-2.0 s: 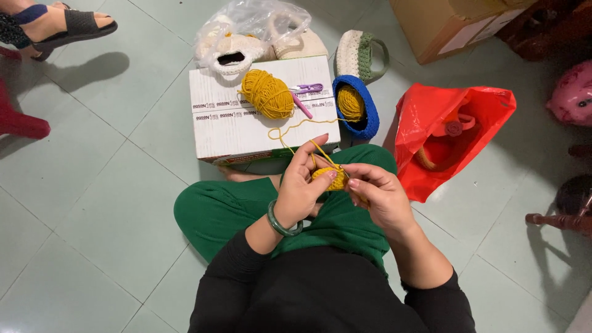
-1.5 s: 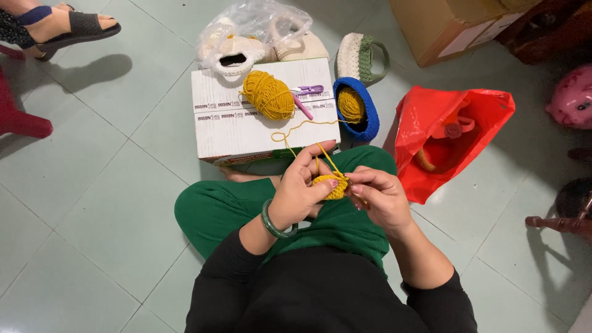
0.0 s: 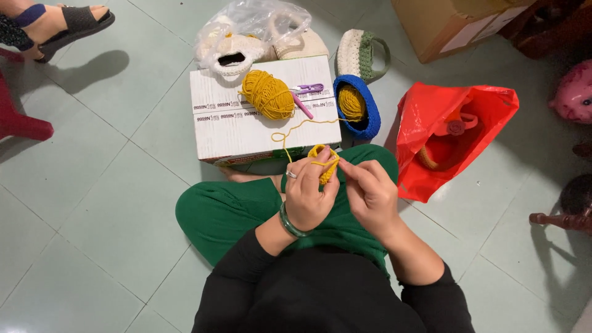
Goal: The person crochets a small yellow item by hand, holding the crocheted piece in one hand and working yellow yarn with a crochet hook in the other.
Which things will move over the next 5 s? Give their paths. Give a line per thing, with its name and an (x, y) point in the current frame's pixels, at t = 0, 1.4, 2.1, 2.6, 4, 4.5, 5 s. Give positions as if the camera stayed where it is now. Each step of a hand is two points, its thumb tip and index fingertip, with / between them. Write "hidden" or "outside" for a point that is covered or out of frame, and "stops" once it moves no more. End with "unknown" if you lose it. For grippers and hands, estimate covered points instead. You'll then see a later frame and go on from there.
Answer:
small yellow crocheted piece: (325, 165) (324, 183) (326, 187) (327, 188) (324, 176) (329, 181) (327, 165)
left hand: (334, 164)/(331, 149) (329, 182)/(323, 137) (334, 187)/(329, 142) (334, 188)/(331, 145) (330, 179)/(314, 140) (336, 181)/(331, 141) (338, 180)/(347, 173)
right hand: (352, 173)/(337, 162) (350, 186)/(341, 172) (350, 190)/(344, 179) (353, 191)/(347, 176) (347, 177)/(338, 169) (350, 184)/(340, 173) (350, 181)/(349, 175)

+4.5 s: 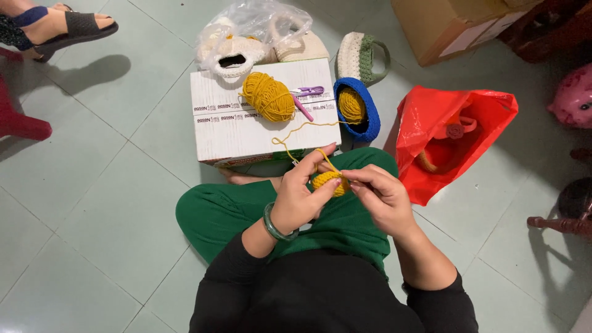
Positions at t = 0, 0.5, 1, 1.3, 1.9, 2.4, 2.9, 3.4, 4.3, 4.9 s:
small yellow crocheted piece: (330, 183) (329, 167) (327, 188) (326, 192) (319, 197) (326, 196) (326, 196) (326, 197) (340, 194) (334, 192)
crochet hook with yellow handle: (353, 184) (354, 196) (349, 185) (348, 183) (347, 191) (349, 191) (355, 205) (348, 189) (352, 190) (353, 191)
left hand: (337, 183)/(333, 143) (340, 182)/(349, 175) (332, 184)/(330, 146) (332, 187)/(332, 148) (326, 190)/(334, 158) (334, 196)/(343, 162) (344, 182)/(356, 167) (337, 194)/(340, 162) (338, 199)/(347, 170) (334, 196)/(351, 165)
right hand: (351, 186)/(342, 175) (351, 183)/(350, 177) (346, 184)/(347, 180) (352, 185)/(350, 182) (353, 194)/(350, 192) (356, 196)/(345, 184) (355, 185)/(350, 175) (349, 193)/(350, 187) (360, 197)/(352, 188) (359, 193)/(352, 185)

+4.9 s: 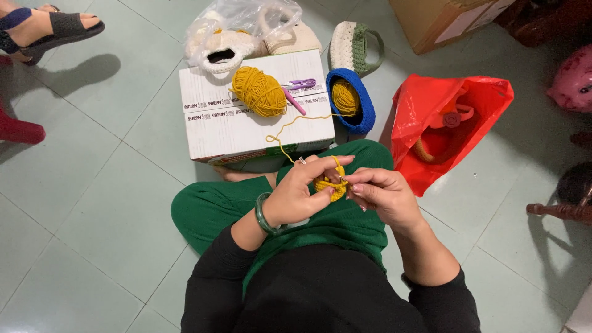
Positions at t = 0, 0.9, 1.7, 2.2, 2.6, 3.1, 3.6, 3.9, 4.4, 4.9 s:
small yellow crocheted piece: (330, 186) (324, 186) (323, 154) (330, 152) (325, 172) (327, 179) (328, 175) (323, 179) stops
crochet hook with yellow handle: (350, 184) (345, 184) hidden hidden hidden (348, 178) (348, 169) (346, 172) (346, 178) (347, 179)
left hand: (331, 189)/(347, 157) (331, 193)/(344, 160) (338, 181)/(353, 168) (345, 171)/(339, 146) (329, 174)/(342, 160) (337, 179)/(344, 156) (343, 177)/(345, 144) (338, 181)/(340, 147) (334, 185)/(342, 155) (337, 187)/(345, 156)
right hand: (357, 186)/(348, 178) (354, 188)/(348, 181) (363, 186)/(348, 180) (349, 171)/(346, 164) (359, 182)/(344, 174) (357, 184)/(347, 171) (348, 174)/(346, 156) (352, 178)/(348, 172) (355, 181)/(348, 177) (355, 183)/(349, 178)

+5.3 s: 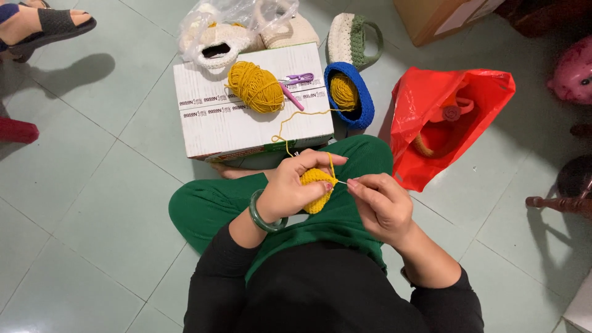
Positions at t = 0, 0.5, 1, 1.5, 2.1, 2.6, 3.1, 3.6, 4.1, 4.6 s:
small yellow crocheted piece: (316, 189) (323, 183) (322, 190) (322, 191) (334, 187) (331, 179) (327, 180) (325, 151) (331, 152) (327, 175)
left hand: (331, 185)/(342, 159) (338, 189)/(345, 157) (334, 190)/(346, 161) (332, 190)/(346, 162) (344, 192)/(352, 163) (338, 192)/(346, 172) (335, 194)/(343, 179) (342, 176)/(353, 164) (344, 170)/(340, 151) (344, 186)/(345, 166)
right hand: (353, 186)/(348, 184) (353, 186)/(350, 180) (356, 189)/(352, 185) (356, 191)/(353, 186) (358, 188)/(349, 178) (355, 190)/(346, 182) (360, 191)/(344, 189) (364, 185)/(347, 176) (349, 171)/(346, 163) (359, 182)/(344, 173)

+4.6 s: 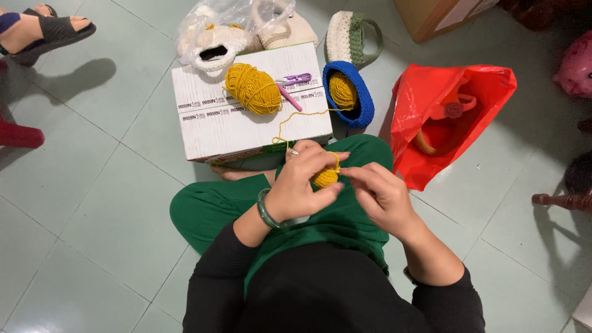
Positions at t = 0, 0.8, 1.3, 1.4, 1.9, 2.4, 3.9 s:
small yellow crocheted piece: (325, 175) (330, 172) (321, 183) (320, 185) (324, 192) (334, 189) (333, 183)
crochet hook with yellow handle: hidden (351, 171) (344, 178) (343, 179) (346, 188) (349, 181) (362, 186)
left hand: (342, 185)/(343, 165) (341, 176)/(342, 143) (327, 185)/(339, 155) (326, 186)/(340, 158) (324, 193)/(347, 171) (337, 189)/(350, 164) (335, 188)/(346, 174)
right hand: (358, 181)/(343, 172) (351, 175)/(356, 167) (351, 180)/(348, 178) (350, 182)/(348, 180) (355, 192)/(351, 188) (350, 188)/(343, 179) (363, 188)/(347, 182)

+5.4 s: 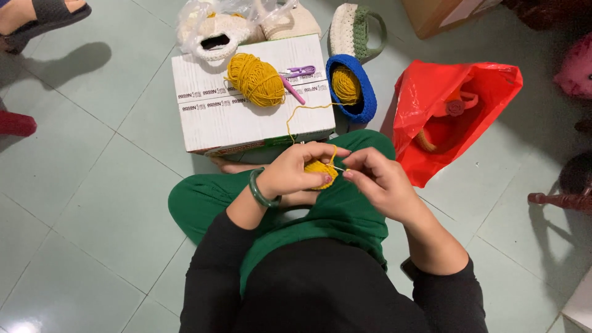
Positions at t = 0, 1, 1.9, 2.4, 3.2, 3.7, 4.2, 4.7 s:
small yellow crocheted piece: (320, 174) (325, 179) (326, 184) (332, 180) (328, 170) (329, 143) (325, 155) (326, 178)
crochet hook with yellow handle: (341, 170) (341, 175) (345, 181) (361, 187) (356, 174) (353, 166) (357, 171) (357, 177)
left hand: (330, 181)/(343, 158) (329, 187)/(348, 155) (340, 193)/(349, 166) (333, 190)/(348, 173) (325, 174)/(338, 150) (331, 160)/(341, 138) (330, 169)/(339, 159) (325, 180)/(328, 147)
right hand: (349, 174)/(344, 164) (352, 179)/(353, 175) (355, 184)/(346, 182) (364, 188)/(347, 190) (362, 173)/(345, 166) (352, 167)/(349, 154) (343, 169)/(342, 149) (338, 186)/(335, 164)

